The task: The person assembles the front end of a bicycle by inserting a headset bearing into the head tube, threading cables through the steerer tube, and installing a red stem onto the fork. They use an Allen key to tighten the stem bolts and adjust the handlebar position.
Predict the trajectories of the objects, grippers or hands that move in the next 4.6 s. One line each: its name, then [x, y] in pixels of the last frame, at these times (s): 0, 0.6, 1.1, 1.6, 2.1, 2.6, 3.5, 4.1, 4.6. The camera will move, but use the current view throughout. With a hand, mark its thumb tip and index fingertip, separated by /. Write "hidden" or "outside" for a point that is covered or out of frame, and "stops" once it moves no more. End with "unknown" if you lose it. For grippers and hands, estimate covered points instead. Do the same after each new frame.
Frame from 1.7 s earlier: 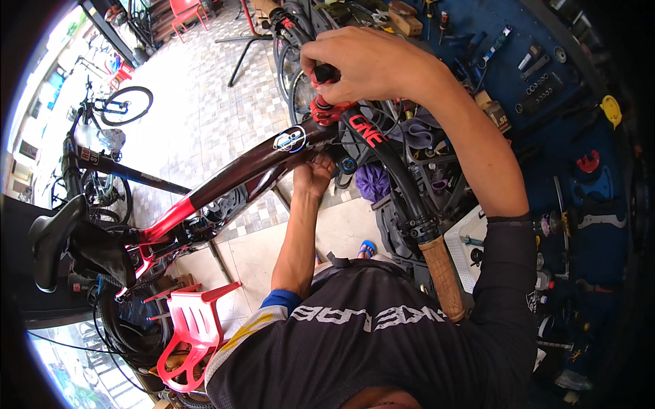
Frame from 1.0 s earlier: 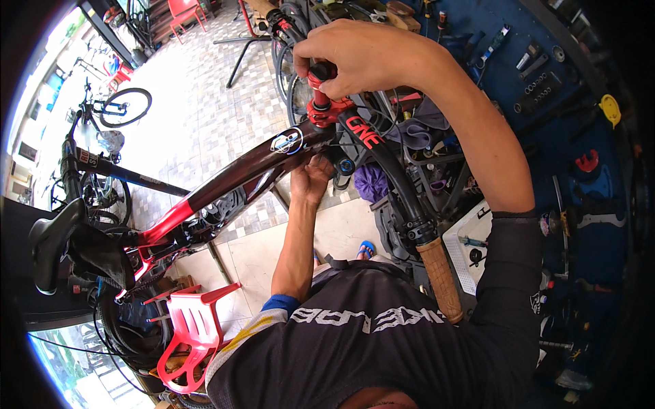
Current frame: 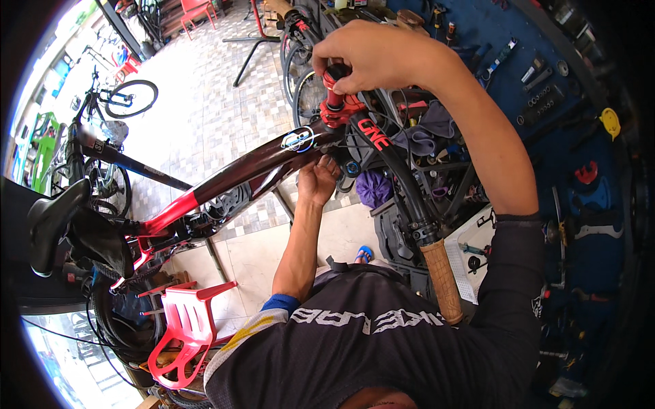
red steerer tube insert with black cap: [336, 79] [335, 98] [335, 99] [338, 86] [337, 87] [335, 85] [338, 64] stops
right hand: [341, 86]/[332, 69] [343, 109]/[335, 92] [343, 113]/[334, 92] [343, 92]/[335, 75] [344, 92]/[332, 75] [339, 87]/[329, 70] [345, 60]/[343, 42] [351, 68]/[348, 48] [348, 70]/[343, 53]

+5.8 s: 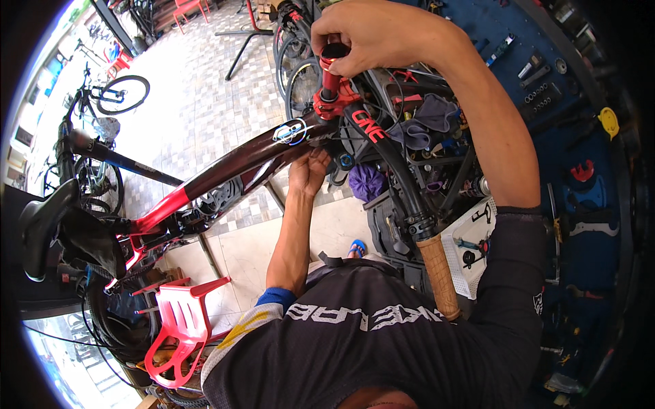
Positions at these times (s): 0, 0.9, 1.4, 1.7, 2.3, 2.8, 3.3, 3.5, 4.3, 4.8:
red steerer tube insert with black cap: [333, 61] [335, 63] [332, 65] [330, 75] [330, 85] [331, 85] [331, 85] stops
right hand: [347, 64]/[342, 50] [345, 65]/[341, 50] [339, 73]/[330, 53] [336, 85]/[330, 66] [337, 96]/[327, 80] [338, 94]/[347, 72] [333, 99]/[339, 72] [319, 99]/[329, 75] [328, 95]/[336, 73] [320, 97]/[328, 74]

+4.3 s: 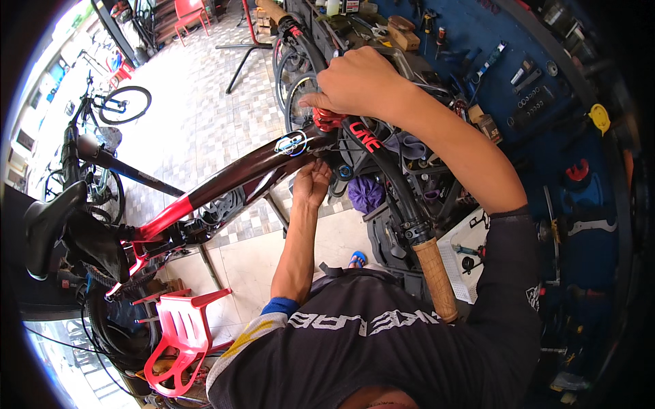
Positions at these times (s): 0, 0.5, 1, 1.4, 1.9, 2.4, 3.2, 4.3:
right hand: [328, 108]/[335, 87] [321, 110]/[328, 88] [314, 107]/[343, 92] [310, 108]/[338, 94] [321, 106]/[340, 91] [326, 112]/[335, 88] [326, 114]/[335, 89] [330, 117]/[323, 67]

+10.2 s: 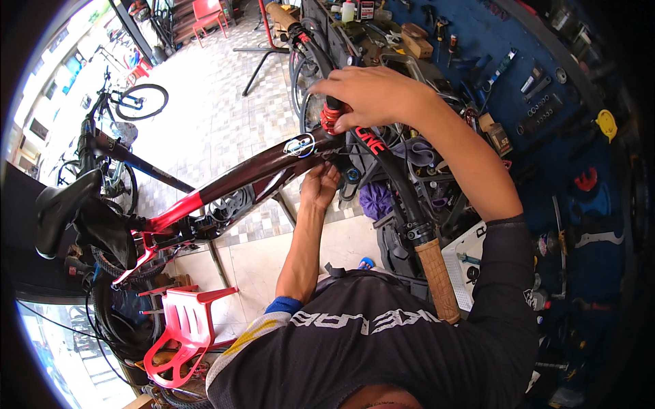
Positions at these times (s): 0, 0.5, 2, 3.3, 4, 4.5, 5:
right hand: [328, 118]/[333, 97] [330, 121]/[338, 103] [338, 114]/[324, 97] [339, 117]/[306, 80] [339, 106]/[342, 92] [331, 108]/[342, 91] [327, 91]/[349, 84]

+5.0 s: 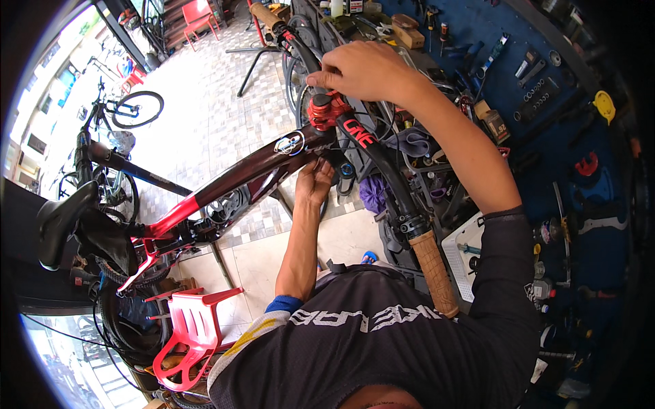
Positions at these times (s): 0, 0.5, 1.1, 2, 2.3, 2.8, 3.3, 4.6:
right hand: [315, 86]/[338, 77] [319, 114]/[328, 94] [312, 112]/[341, 90] [305, 106]/[337, 107] [316, 129]/[325, 98] [304, 113]/[338, 106] [307, 116]/[325, 98] [340, 111]/[317, 83]

